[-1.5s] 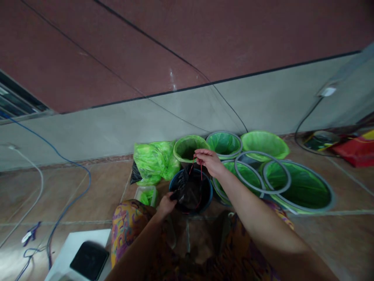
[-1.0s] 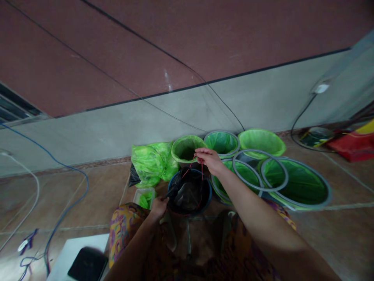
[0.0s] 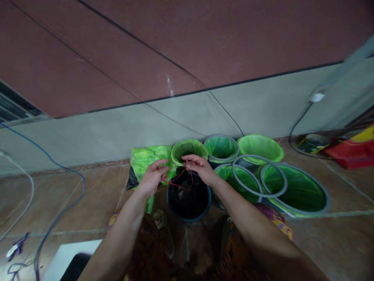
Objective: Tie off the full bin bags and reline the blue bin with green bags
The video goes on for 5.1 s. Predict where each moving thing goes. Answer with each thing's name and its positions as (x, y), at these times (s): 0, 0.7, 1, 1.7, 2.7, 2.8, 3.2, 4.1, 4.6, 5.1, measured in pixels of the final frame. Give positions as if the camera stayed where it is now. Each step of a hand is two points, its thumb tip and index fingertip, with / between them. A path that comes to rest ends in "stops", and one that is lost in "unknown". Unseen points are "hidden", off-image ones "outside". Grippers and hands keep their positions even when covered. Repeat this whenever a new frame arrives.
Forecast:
left hand: (169, 171)/(169, 164) (174, 166)/(175, 162) (185, 189)/(191, 178) (186, 179)/(189, 185) (176, 167)/(179, 173) (179, 169)/(182, 175) (193, 182)/(196, 187) (186, 174)/(190, 180) (187, 180)/(189, 179) (187, 185)/(189, 182)
right hand: (187, 167)/(184, 160) (179, 172)/(181, 180) (184, 158)/(181, 169) (186, 160)/(183, 157) (191, 177)/(197, 183) (190, 179)/(196, 185) (188, 172)/(187, 175) (190, 178)/(192, 184) (189, 187)/(192, 195) (190, 184)/(182, 182)

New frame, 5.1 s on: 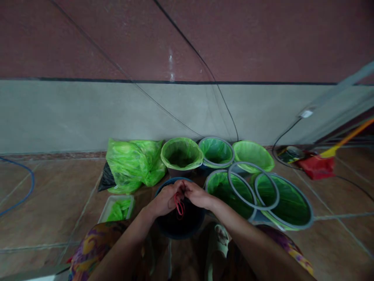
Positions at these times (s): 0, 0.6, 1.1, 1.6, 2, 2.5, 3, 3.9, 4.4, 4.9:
left hand: (183, 198)/(187, 194) (180, 192)/(186, 184) (181, 187)/(183, 190) (174, 188)/(175, 192) (176, 184)/(176, 190) (181, 190)/(181, 187) (183, 187)/(186, 191) (180, 184)/(180, 185) (178, 190)/(181, 189) (180, 190)/(183, 186)
right hand: (185, 195)/(175, 191) (184, 192)/(178, 189) (186, 187)/(182, 189) (195, 182)/(193, 184) (190, 179)/(192, 186) (183, 179)/(187, 187) (186, 172)/(180, 177) (183, 198)/(186, 201) (189, 196)/(189, 198) (182, 188)/(178, 192)

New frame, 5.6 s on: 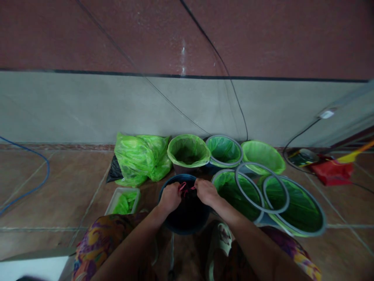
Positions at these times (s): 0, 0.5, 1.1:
black bin bag with red drawstring: (187, 208) (186, 210) (181, 203)
left hand: (179, 193)/(182, 192) (185, 202)/(187, 201) (181, 176)/(182, 178)
right hand: (198, 189)/(194, 189) (192, 185)/(188, 188) (186, 192)/(182, 189)

